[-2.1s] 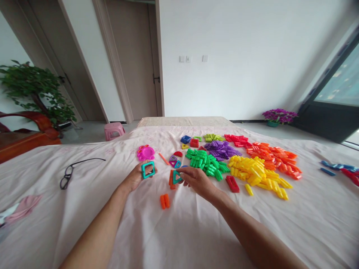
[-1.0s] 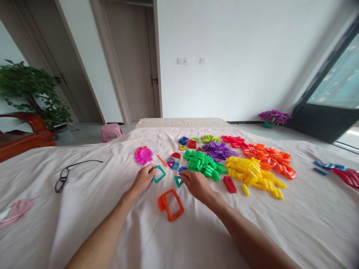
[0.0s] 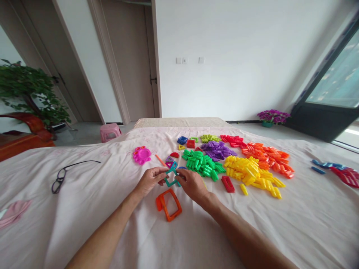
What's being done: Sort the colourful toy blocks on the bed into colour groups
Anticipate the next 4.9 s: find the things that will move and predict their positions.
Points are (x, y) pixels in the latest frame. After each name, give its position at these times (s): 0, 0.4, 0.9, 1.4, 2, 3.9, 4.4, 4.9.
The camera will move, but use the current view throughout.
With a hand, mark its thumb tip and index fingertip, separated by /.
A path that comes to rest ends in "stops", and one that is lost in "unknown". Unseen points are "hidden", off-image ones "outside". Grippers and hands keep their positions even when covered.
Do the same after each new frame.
orange curved frame tile: (170, 204) (170, 204) (178, 193) (193, 174) (180, 193) stops
small orange block: (159, 203) (159, 203) (159, 203) (163, 203) (177, 182) hidden hidden hidden
left hand: (167, 175)/(170, 170) (162, 174)/(163, 172) (155, 172)/(157, 173) (160, 212)/(164, 201) (174, 180)/(174, 172) (145, 170)/(146, 167) (143, 169)/(144, 169) (142, 169)/(143, 169)
right hand: (177, 177)/(174, 174) (174, 178)/(172, 174) (176, 186)/(173, 188) (192, 170)/(188, 163) (174, 189)/(171, 173) (221, 152)/(217, 151) (221, 144)/(218, 145) unknown

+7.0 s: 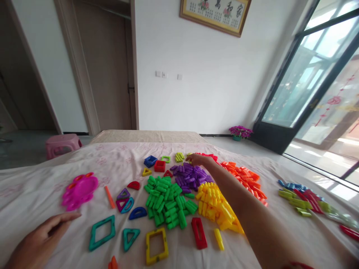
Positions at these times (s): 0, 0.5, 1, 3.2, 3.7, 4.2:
handful of lime green blocks: (190, 158) (188, 158) (186, 157) hidden hidden (277, 196)

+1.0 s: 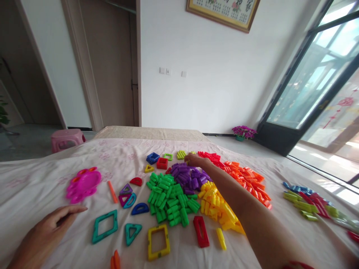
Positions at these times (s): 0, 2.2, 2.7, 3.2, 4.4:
handful of lime green blocks: (190, 155) hidden hidden (284, 199) (284, 199)
right hand: (190, 164)/(185, 163) (246, 171)/(244, 170) (229, 160)/(229, 156) (190, 159)/(188, 154) (190, 164)/(188, 158)

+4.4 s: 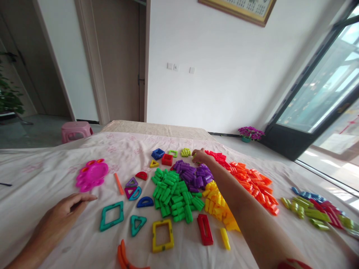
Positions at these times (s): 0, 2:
right hand: (195, 163)/(193, 156) (180, 156)/(182, 148)

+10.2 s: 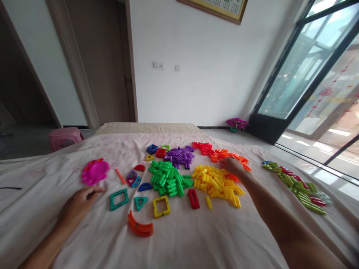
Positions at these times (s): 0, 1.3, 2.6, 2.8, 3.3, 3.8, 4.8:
teal square tile: (119, 199) (121, 197) (124, 193) (126, 194) (120, 189) stops
orange curved frame tile: (140, 226) (137, 222) (130, 228) (127, 233) stops
yellow square tile: (162, 207) (162, 207) hidden hidden (155, 217) stops
left hand: (98, 192)/(104, 191) (120, 207)/(123, 194) (119, 201)/(129, 188) (121, 202)/(129, 195) (112, 194)/(117, 190) stops
right hand: (224, 164)/(220, 162) (142, 229)/(142, 226) (145, 232)/(140, 220) (153, 217)/(146, 217) (155, 212)/(150, 213) (157, 211)/(151, 213) (157, 210)/(158, 218)

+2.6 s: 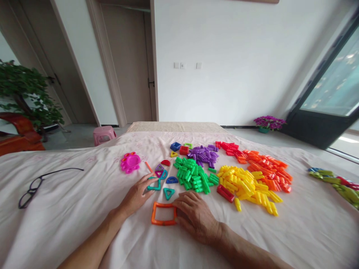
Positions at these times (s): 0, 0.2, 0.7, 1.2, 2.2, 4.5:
left hand: (151, 190)/(159, 180) (153, 191)/(159, 186) (145, 183)/(149, 180) (143, 183)/(146, 181) (144, 183)/(147, 182) (146, 183)/(150, 184)
right hand: (177, 219)/(171, 209) (183, 208)/(177, 207) (185, 203)/(180, 204) (187, 203)/(181, 204) (187, 202)/(187, 210) (199, 160)/(198, 157)

